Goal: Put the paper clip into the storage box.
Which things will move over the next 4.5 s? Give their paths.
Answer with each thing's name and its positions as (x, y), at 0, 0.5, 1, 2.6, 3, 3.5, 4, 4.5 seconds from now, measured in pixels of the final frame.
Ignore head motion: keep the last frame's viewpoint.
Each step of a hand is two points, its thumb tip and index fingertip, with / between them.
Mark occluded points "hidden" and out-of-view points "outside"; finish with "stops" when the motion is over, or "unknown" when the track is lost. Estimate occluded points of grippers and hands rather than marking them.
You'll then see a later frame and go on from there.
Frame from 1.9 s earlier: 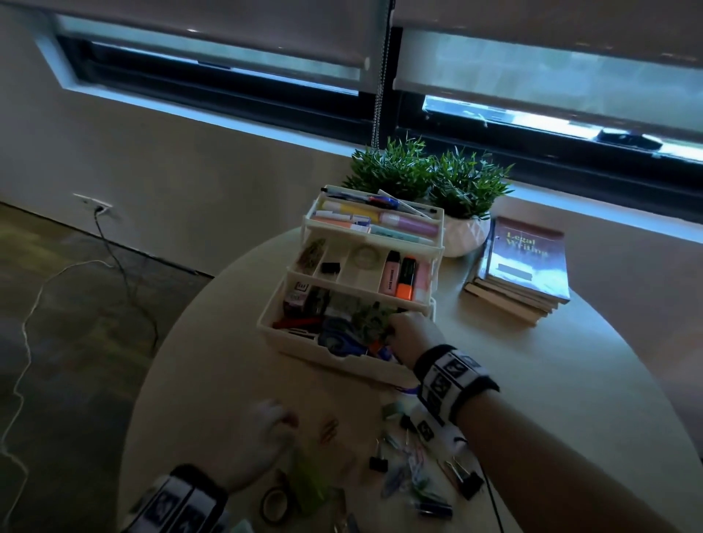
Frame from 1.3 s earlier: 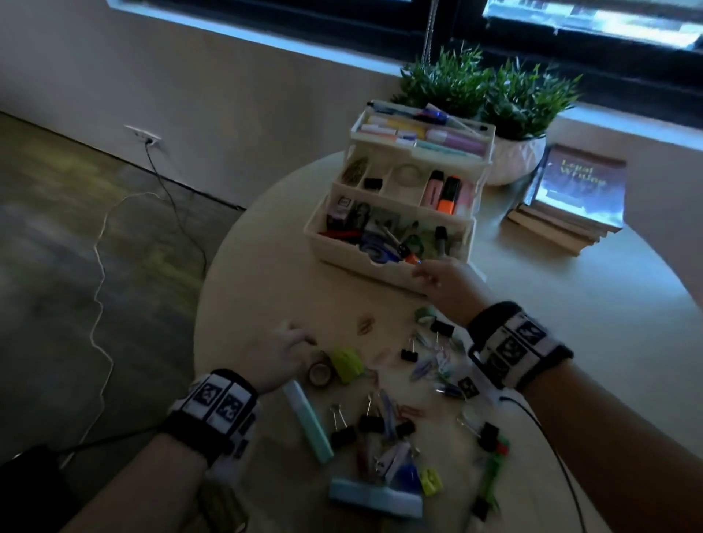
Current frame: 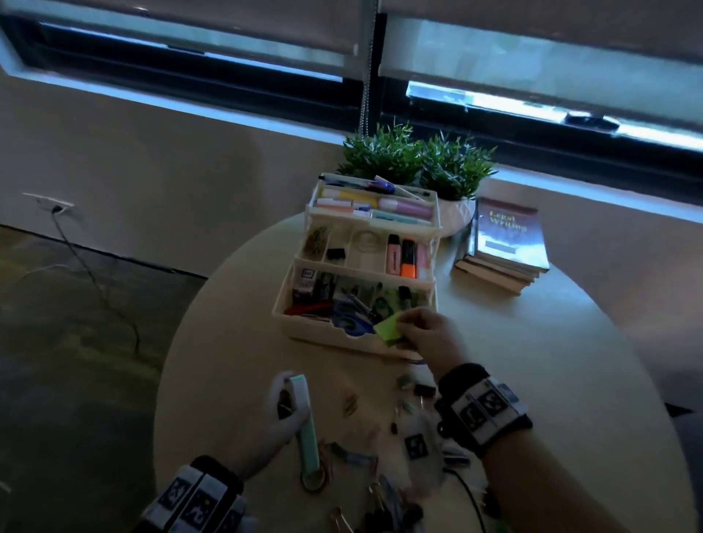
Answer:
lime green plastic stationery piece: (389, 327) (376, 292) stops
mint green highlighter: (304, 423) hidden hidden hidden (409, 222) stops
right hand: (397, 329)/(397, 325) (363, 304)/(366, 297) unknown

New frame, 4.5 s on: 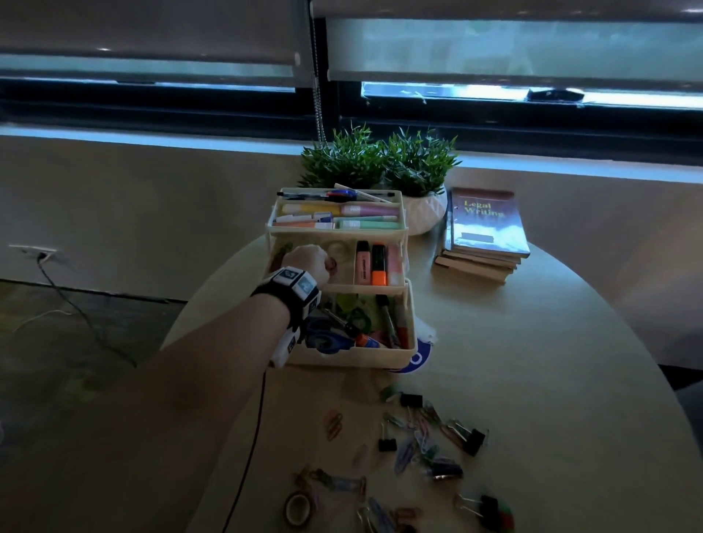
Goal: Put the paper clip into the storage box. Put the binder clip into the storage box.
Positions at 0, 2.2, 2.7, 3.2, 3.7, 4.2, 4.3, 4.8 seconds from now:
light blue highlighter: hidden outside outside outside outside outside outside (285, 321)
small white stapler: hidden outside outside outside outside outside outside (394, 405)

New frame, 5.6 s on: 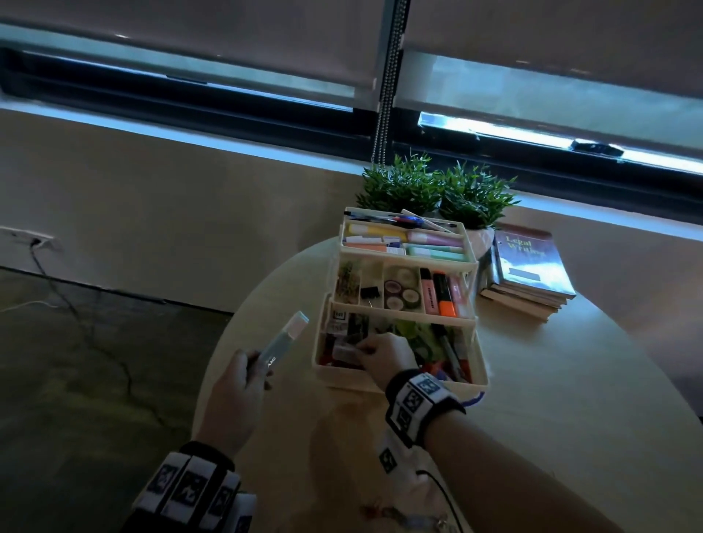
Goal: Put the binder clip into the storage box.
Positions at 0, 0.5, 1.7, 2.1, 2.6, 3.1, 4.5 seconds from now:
light blue highlighter: (279, 344) (362, 312) (458, 296) (458, 288) (457, 286) (472, 290) (495, 313)
left hand: (265, 358)/(270, 357) (347, 323)/(350, 312) (459, 308)/(449, 292) (454, 302)/(437, 298) (448, 300)/(437, 303) (461, 304)/(462, 291) (467, 294)/(448, 297)
right hand: (355, 350)/(356, 357) (467, 308)/(467, 309) (465, 299)/(465, 293) (466, 298)/(473, 308) (463, 296)/(467, 292) (468, 299)/(482, 296) (505, 308)/(506, 315)

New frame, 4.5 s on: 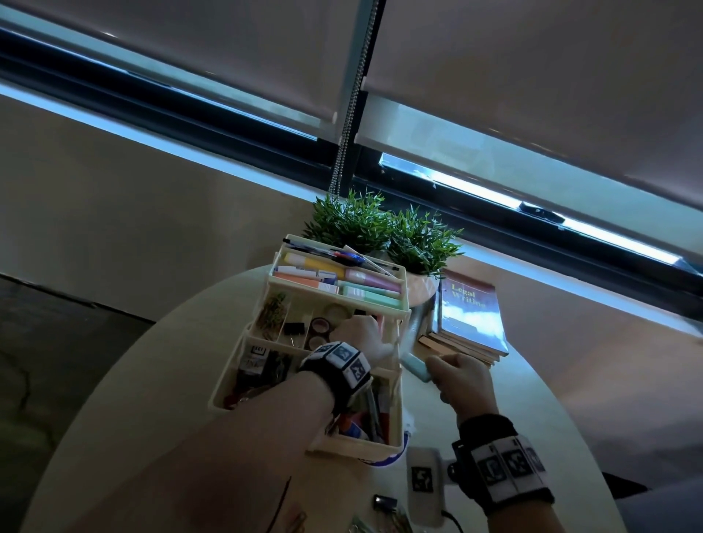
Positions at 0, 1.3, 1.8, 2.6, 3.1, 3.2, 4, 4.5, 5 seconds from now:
light blue highlighter: (417, 367) (392, 341) stops
black binder clip: hidden outside (376, 491) (336, 426) (293, 334) (292, 337) hidden hidden hidden
black binder clip: hidden outside outside (397, 401) (309, 312) (304, 313) hidden hidden hidden
left hand: (392, 343)/(374, 343) (393, 531)/(392, 524) outside (344, 439)/(348, 425) (291, 332)/(290, 333) (291, 331)/(290, 335) outside outside outside
right hand: (426, 363)/(425, 372) outside outside (401, 416)/(402, 413) (311, 317)/(309, 316) (306, 315)/(305, 317) outside outside outside

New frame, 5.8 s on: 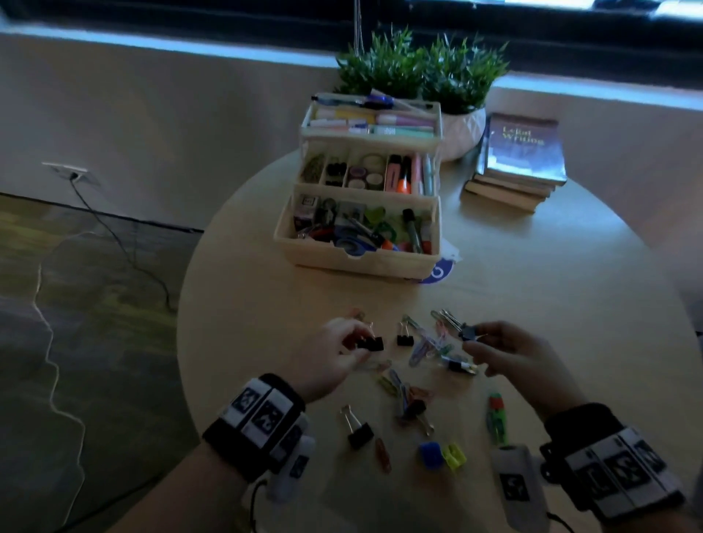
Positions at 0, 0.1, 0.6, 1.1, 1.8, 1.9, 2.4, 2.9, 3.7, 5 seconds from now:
black binder clip: (467, 332) (437, 287) (342, 161) hidden hidden hidden hidden hidden hidden hidden
black binder clip: (371, 344) (351, 297) (325, 173) (329, 183) hidden hidden hidden hidden hidden hidden
black binder clip: (360, 436) (360, 436) (360, 436) (360, 436) (360, 436) (361, 438) (328, 236) (329, 172) hidden hidden
small black binder clip: (404, 340) (404, 340) (404, 340) (404, 340) (405, 344) (404, 345) (389, 246) (348, 160) hidden hidden
black battery: (460, 366) (460, 366) (460, 366) (460, 366) (460, 366) (460, 366) (460, 366) (460, 366) (460, 366) (497, 408)
left hand: (368, 350)/(374, 340) (346, 308)/(356, 294) (322, 177)/(329, 173) (327, 180)/(333, 173) (340, 414)/(358, 396) (351, 423)/(362, 407) (321, 249)/(324, 236) (318, 174)/(329, 170) (329, 224)/(338, 213) (449, 458)/(445, 430)
right hand: (465, 348)/(467, 338) (435, 301)/(441, 294) (332, 161)/(350, 172) (361, 174)/(355, 170) (407, 346)/(399, 331) (403, 343)/(400, 335) (386, 255)/(388, 246) (347, 163)/(348, 163) (430, 219)/(419, 216) (485, 420)/(501, 434)

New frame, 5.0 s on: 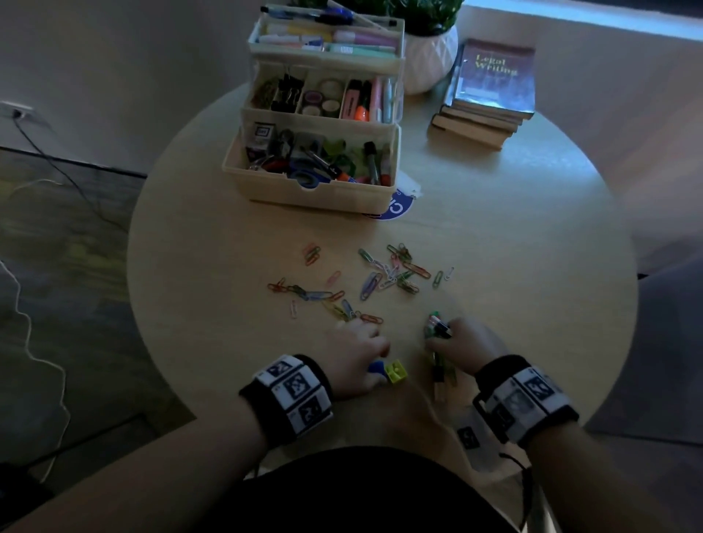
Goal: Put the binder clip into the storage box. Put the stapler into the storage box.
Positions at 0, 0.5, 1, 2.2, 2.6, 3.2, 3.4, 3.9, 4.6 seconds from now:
black battery: (439, 327) (415, 255) (369, 167) hidden hidden hidden hidden hidden hidden
green pen with red tip: (438, 365) (385, 278) (308, 157) hidden hidden hidden hidden hidden hidden
blue pencil sharpener: (377, 368) (377, 368) (377, 368) (377, 368) (381, 376) (368, 338) (325, 193) (303, 96) (305, 100)
yellow pencil sharpener: (395, 371) (395, 371) hidden (396, 371) (412, 353) (377, 160) (361, 112) (346, 110) (324, 106)
left hand: (388, 369)/(388, 346) (384, 291)/(382, 301) (279, 146)/(285, 142) (356, 341)/(365, 324) (378, 378)/(376, 361) (367, 337)/(364, 337) (332, 200)/(328, 193) (302, 98)/(300, 95) (332, 332)/(331, 318)
right hand: (426, 338)/(441, 349) (397, 264)/(403, 274) (357, 160)/(357, 162) (388, 377)/(388, 357) (404, 357)/(407, 345) (377, 181)/(378, 165) (358, 131)/(362, 118) (327, 102)/(329, 101) (444, 357)/(447, 344)

